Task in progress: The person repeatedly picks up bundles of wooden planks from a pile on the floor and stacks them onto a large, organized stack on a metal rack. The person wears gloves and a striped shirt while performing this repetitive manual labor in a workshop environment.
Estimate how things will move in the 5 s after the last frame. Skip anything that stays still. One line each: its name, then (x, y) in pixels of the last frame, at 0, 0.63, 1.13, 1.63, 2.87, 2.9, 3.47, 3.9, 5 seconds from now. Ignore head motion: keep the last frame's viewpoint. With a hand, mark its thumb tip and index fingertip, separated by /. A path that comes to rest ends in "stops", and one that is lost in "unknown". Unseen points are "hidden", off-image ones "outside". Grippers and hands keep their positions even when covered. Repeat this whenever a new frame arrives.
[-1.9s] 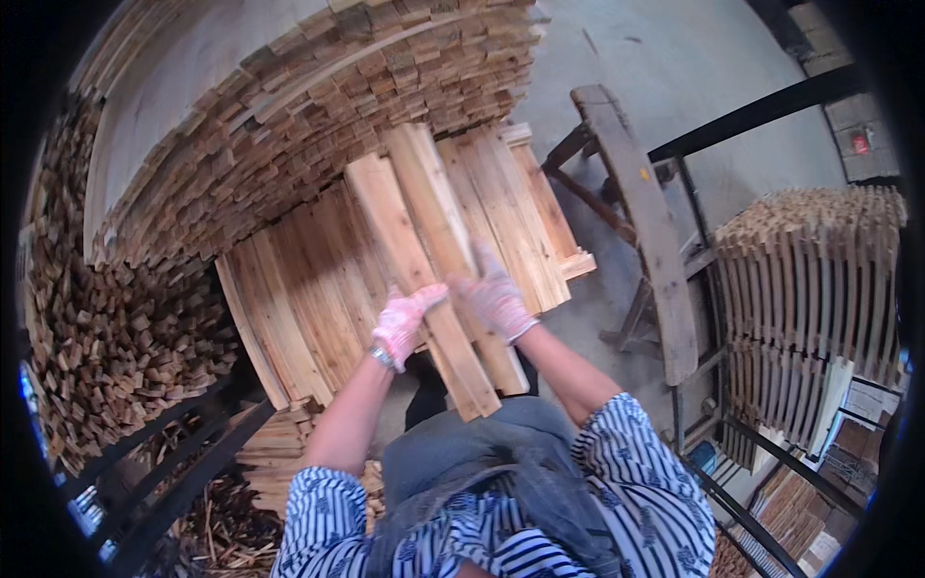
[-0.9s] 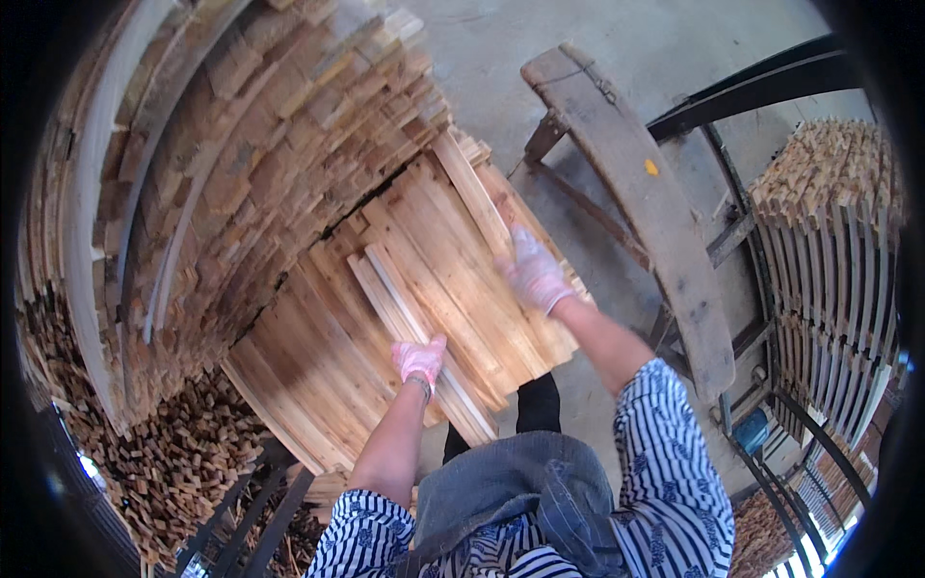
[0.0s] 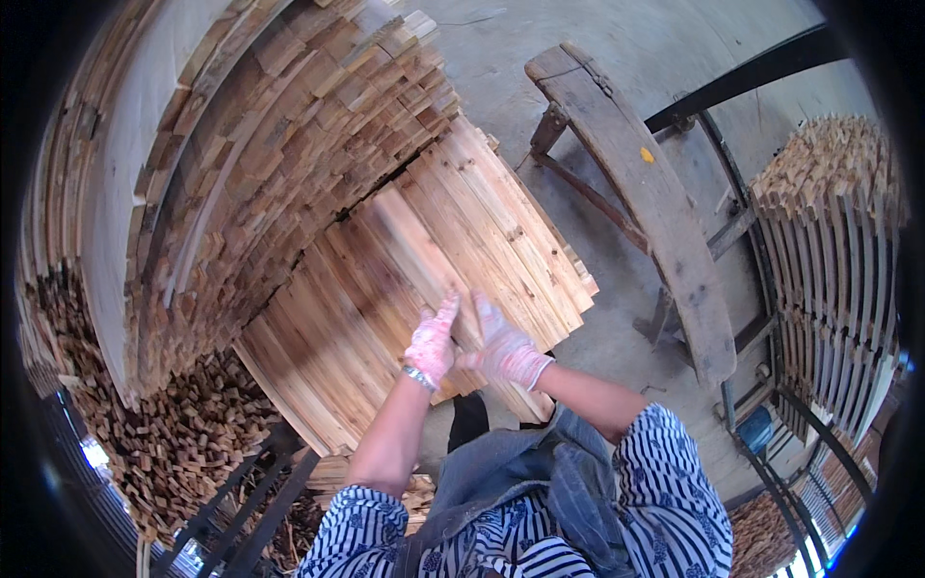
narrow wooden plank: (460, 306) (552, 208) (546, 195) (487, 269) (432, 317) (436, 311) (537, 215) (529, 197) (542, 199)
light wooden slat: hidden (540, 218) hidden hidden (423, 320) (427, 315) (436, 314) (436, 314) (463, 349)
pair of wooden slats: (448, 315) (422, 324) (424, 322) (325, 392) (357, 373) (357, 370) (352, 374) (350, 382) (358, 377)
left hand: (466, 307)/(431, 307) (435, 306)/(421, 306) (437, 315)/(411, 315) (338, 394)/(317, 400) (372, 388)/(346, 384) (376, 384)/(348, 381) (374, 387)/(345, 386) (372, 395)/(343, 394) (372, 369)/(351, 365)
right hand: (463, 355)/(484, 294) (550, 254)/(566, 197) (540, 234)/(553, 202) (503, 299)/(512, 264) (438, 349)/(459, 321) (443, 340)/(464, 313) (535, 245)/(553, 210) (533, 220)/(529, 193) (448, 355)/(456, 351)

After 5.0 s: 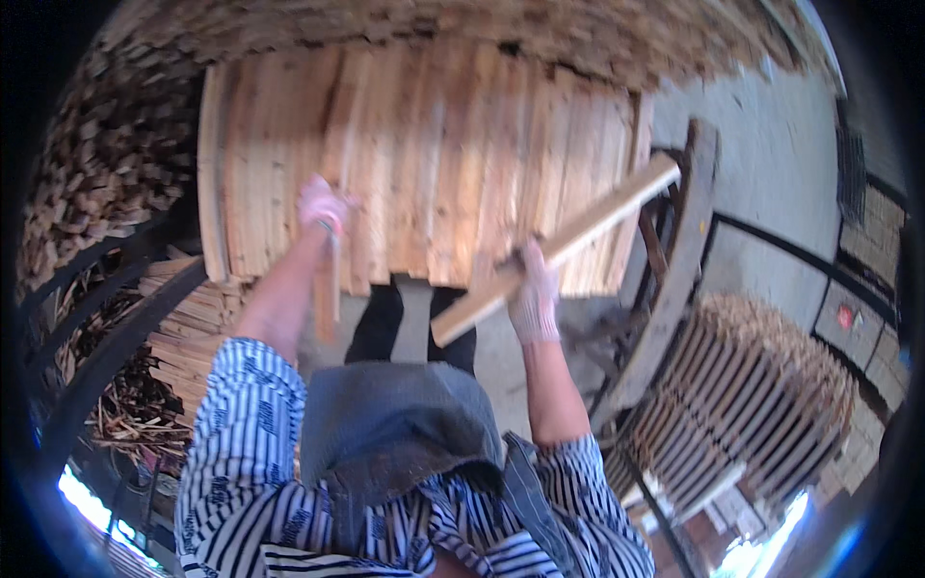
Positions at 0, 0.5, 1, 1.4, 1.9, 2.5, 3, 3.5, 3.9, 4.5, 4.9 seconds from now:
light wooden slat: (556, 249) (529, 304) (530, 294) (606, 363) (439, 264) (349, 370) (285, 393) (189, 384) (296, 257) (383, 107) (529, 184)
pair of wooden slats: (331, 202) (252, 271) (319, 341) (339, 298) (333, 349) (327, 352) (267, 373) (163, 374) (251, 264) (339, 95) (270, 126)
knotty wooden slat: hidden hidden hidden (245, 397) (245, 397) (245, 397) (242, 407) (147, 412) (163, 287) (280, 123) (559, 190)
left hand: (362, 204)/(328, 185) (270, 275)/(266, 266) (325, 332)/(326, 333) (341, 290)/(349, 287) (340, 335)/(358, 317) (269, 379)/(284, 374) (281, 393)/(276, 382) (260, 433)/(244, 395) (296, 328)/(282, 271) (346, 190)/(317, 135) (268, 150)/(268, 110)
right hand: (529, 243)/(524, 245) (548, 296)/(528, 292) (554, 279)/(528, 274) (630, 344)/(606, 336) (457, 288)/(463, 263) (402, 381)/(390, 345) (340, 402)/(318, 370) (265, 421)/(241, 379) (301, 308)/(290, 251) (356, 199)/(362, 141) (562, 219)/(573, 186)

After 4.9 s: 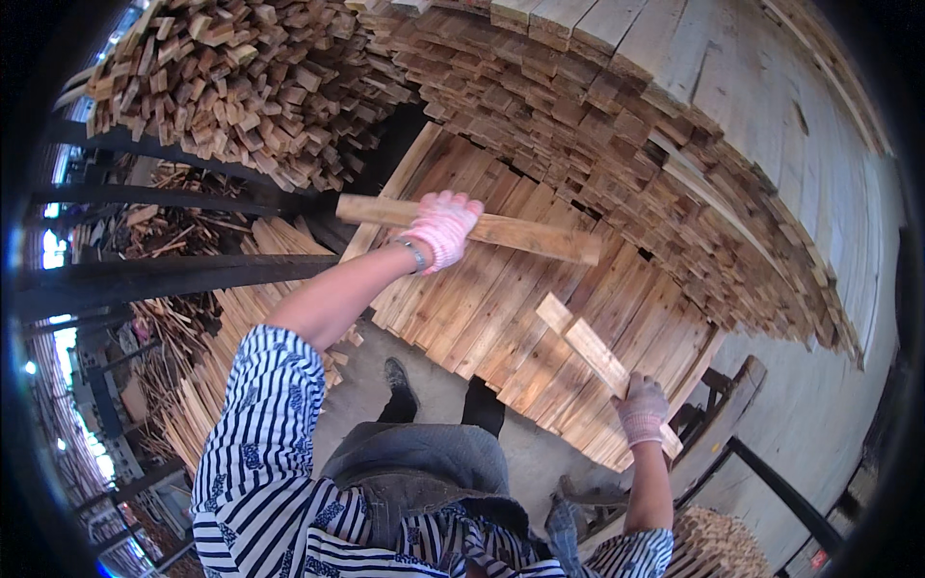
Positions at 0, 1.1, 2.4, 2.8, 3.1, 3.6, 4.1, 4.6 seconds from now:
light wooden slat: (607, 368) (618, 299) (640, 287) (633, 289) stops
pair of wooden slats: (470, 228) (508, 190) (503, 173) (465, 197) stops
knotty wooden slat: (624, 383) (639, 311) (655, 295) (650, 307) stops
pair of pale wooden slats: hidden hidden hidden hidden hidden (274, 299) (290, 294) (245, 392)
left hand: (456, 240)/(470, 210) (495, 190)/(507, 181) (505, 169)/(507, 167) (445, 391)/(445, 360) (406, 430)/(402, 411) (375, 461)/(374, 448) (356, 452)/(362, 442) (257, 398)/(271, 388)
right hand: (615, 401)/(635, 382) (632, 322)/(637, 303) (657, 294)/(656, 276) (537, 368)/(542, 338) (429, 396)/(429, 367) (303, 331)/(309, 301) (311, 322)/(321, 310) (279, 436)/(295, 422)

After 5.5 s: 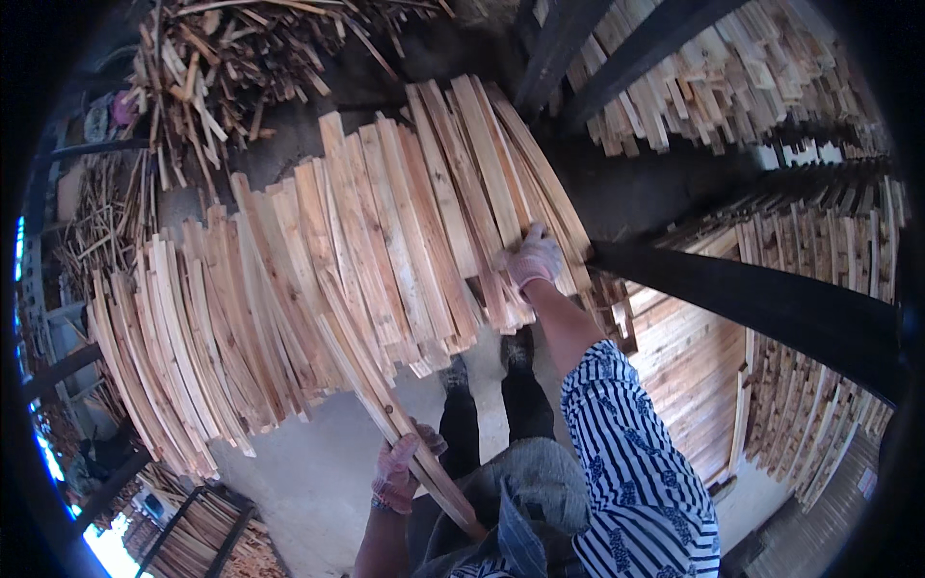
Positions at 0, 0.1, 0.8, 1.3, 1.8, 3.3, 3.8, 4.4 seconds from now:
pair of pale wooden slats: (397, 419) (395, 416) (376, 439) (358, 359) (726, 449) (643, 370) (631, 365) (624, 359)
pair of pale wooden slats: (499, 181) (504, 183) (498, 229) (430, 334) (716, 457) (677, 466) (683, 477) (660, 485)
left hand: (414, 440)/(415, 424) (416, 442)/(416, 427) (403, 441)/(401, 404) (482, 449)/(489, 410) (679, 523)/(694, 501) (643, 379)/(640, 376) (630, 372)/(630, 365) (627, 360)/(630, 356)
right hand: (506, 256)/(540, 228) (507, 257)/(537, 228) (526, 284)/(523, 267) (510, 515)/(550, 438) (656, 502)/(688, 465) (657, 475)/(672, 464) (665, 488)/(678, 476) (650, 488)/(652, 481)

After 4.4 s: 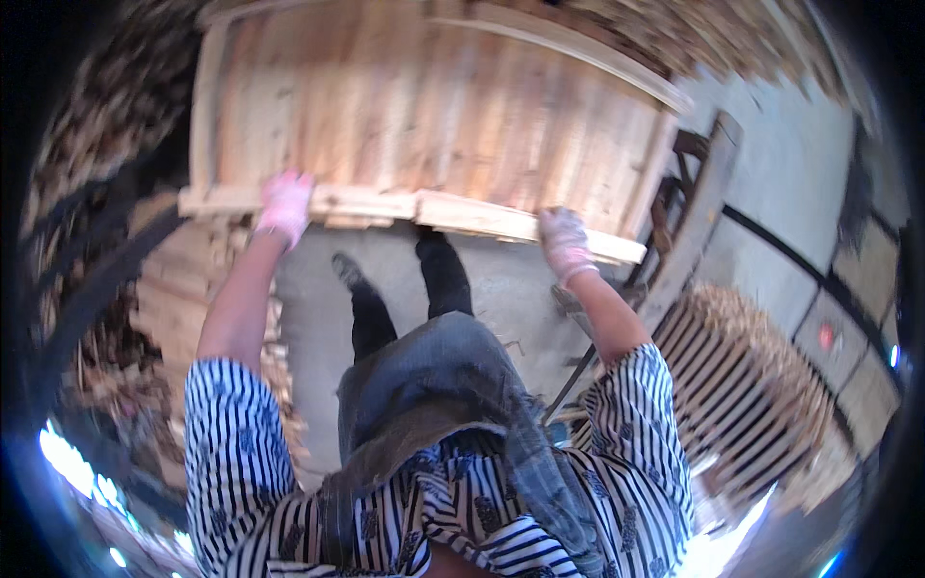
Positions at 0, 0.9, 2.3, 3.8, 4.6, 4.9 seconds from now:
pair of pale wooden slats: (296, 201) (295, 193) hidden hidden (336, 153) (336, 153)
bundle of wooden planks: hidden hidden (197, 222) (189, 253) (209, 302) (182, 335)
left hand: (295, 202)/(303, 188) (313, 205)/(310, 191) (232, 275)/(247, 268) (210, 297)/(223, 299) (223, 336)/(230, 323) (197, 375)/(197, 359)
right hand: (549, 229)/(544, 219) (540, 234)/(538, 205) (181, 175)/(201, 154) (193, 272)/(208, 249) (235, 341)/(242, 311) (206, 375)/(203, 331)

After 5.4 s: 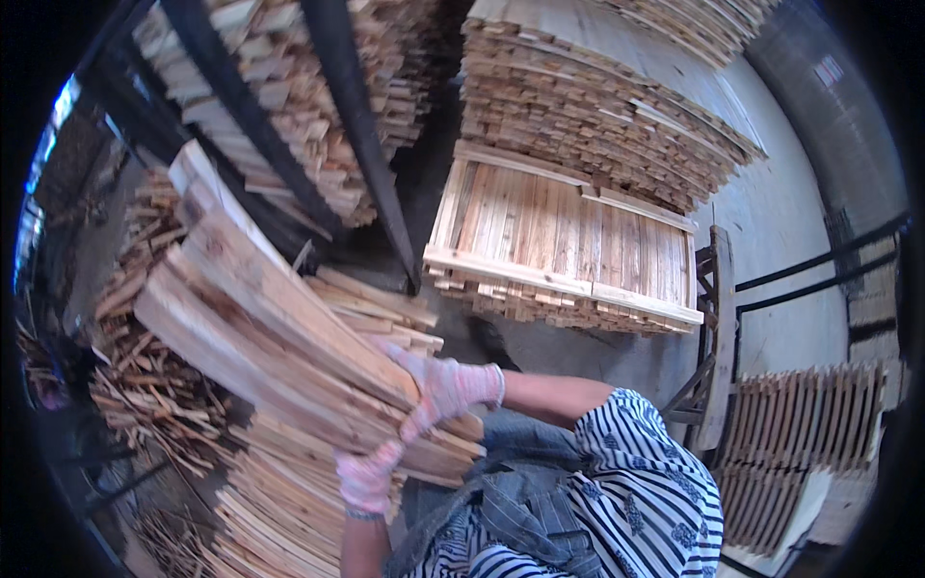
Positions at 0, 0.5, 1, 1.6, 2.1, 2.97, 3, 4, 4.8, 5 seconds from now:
bundle of wooden planks: (296, 340) (470, 175) (579, 196) (565, 149) (519, 230) (574, 242) stops
tan wooden plank: hidden hidden hidden hidden (505, 219) (498, 220) (497, 218) (488, 200) stops
brown wooden plank: hidden hidden hidden hidden hidden (518, 224) (518, 224) (517, 222) (444, 210) (443, 212)
left hand: (398, 444)/(360, 401) (572, 310)/(540, 267) (589, 218)/(575, 195) (589, 202)/(569, 179) (521, 211)/(494, 218) (510, 217)/(479, 205) (508, 215)/(478, 205) (528, 222)/(500, 203) (451, 189)/(433, 189) (453, 195)/(435, 197)
right hand: (409, 443)/(367, 337) (595, 286)/(566, 210) (598, 226)/(605, 173) (582, 198)/(586, 169) (525, 220)/(548, 225) (570, 228)/(590, 213) (565, 229)/(584, 213) (546, 244)/(562, 234) (520, 239)/(547, 227) (515, 240)/(535, 227)

